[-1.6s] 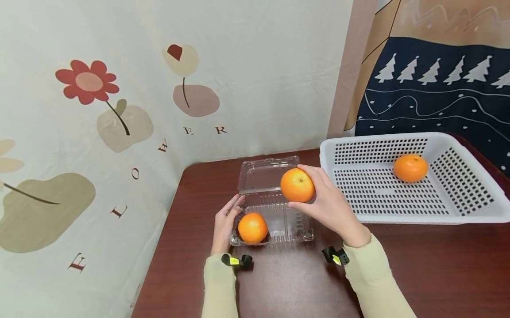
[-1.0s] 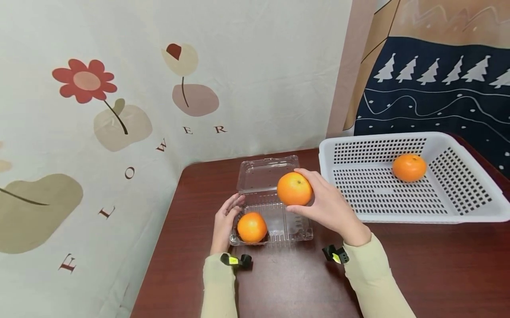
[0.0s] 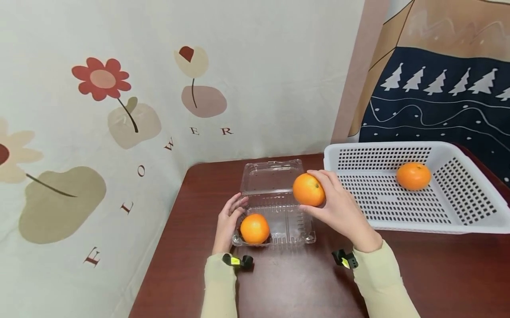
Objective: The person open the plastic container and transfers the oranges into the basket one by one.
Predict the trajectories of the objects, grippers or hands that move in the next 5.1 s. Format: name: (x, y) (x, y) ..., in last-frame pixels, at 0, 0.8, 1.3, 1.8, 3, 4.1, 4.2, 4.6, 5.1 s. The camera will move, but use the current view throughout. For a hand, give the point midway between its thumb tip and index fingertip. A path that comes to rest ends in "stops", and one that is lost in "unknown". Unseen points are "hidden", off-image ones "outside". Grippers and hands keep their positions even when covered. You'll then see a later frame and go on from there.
orange: (309, 190) (316, 194) (320, 196) (328, 194) (342, 183) (360, 180) (362, 180) (376, 181) (390, 184)
right hand: (297, 192) (305, 196) (310, 200) (316, 197) (332, 187) (348, 187) (350, 187) (363, 185) (378, 187)

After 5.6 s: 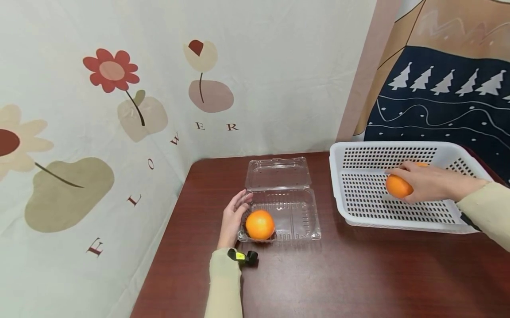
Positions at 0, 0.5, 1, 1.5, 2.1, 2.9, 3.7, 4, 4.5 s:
orange: (401, 185) (404, 195) (406, 198) (408, 200) (410, 201) (412, 203) (414, 205) stops
right hand: (387, 188) (391, 197) (394, 200) (395, 203) (399, 205) stops

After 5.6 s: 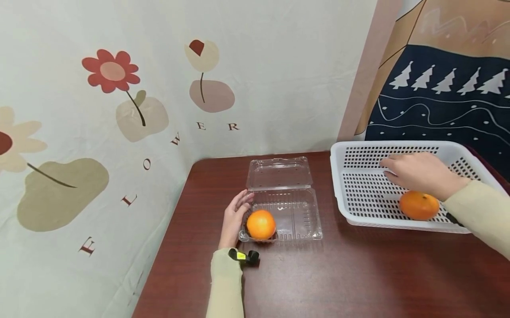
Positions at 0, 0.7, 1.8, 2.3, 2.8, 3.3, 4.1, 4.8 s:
right hand: (379, 172) (358, 168) (327, 168) (315, 175) (304, 184) (294, 192) (284, 198) (275, 203)

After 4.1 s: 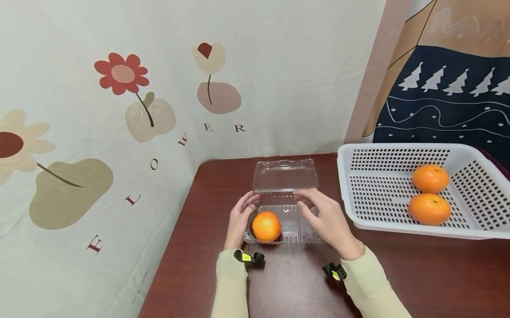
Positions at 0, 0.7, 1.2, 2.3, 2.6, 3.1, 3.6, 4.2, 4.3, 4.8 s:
right hand: (290, 200) (281, 204) (278, 209) (264, 223) (261, 224) stops

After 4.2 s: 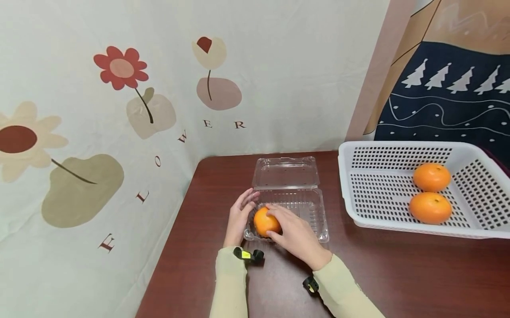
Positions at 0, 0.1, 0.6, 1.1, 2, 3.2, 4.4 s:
orange: (268, 222) (268, 221) (271, 221) (272, 222) (274, 222) (277, 220) (277, 215)
right hand: (259, 225) (259, 225) (260, 223) (261, 222) (261, 222) (264, 220) (266, 216)

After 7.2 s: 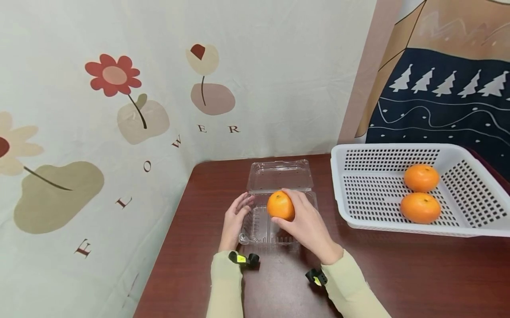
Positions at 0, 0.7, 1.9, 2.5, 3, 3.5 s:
orange: (281, 206) (285, 204) (290, 200) (293, 198) (295, 197) (298, 195)
right hand: (271, 205) (274, 203) (279, 199) (281, 197) (284, 197) (287, 194)

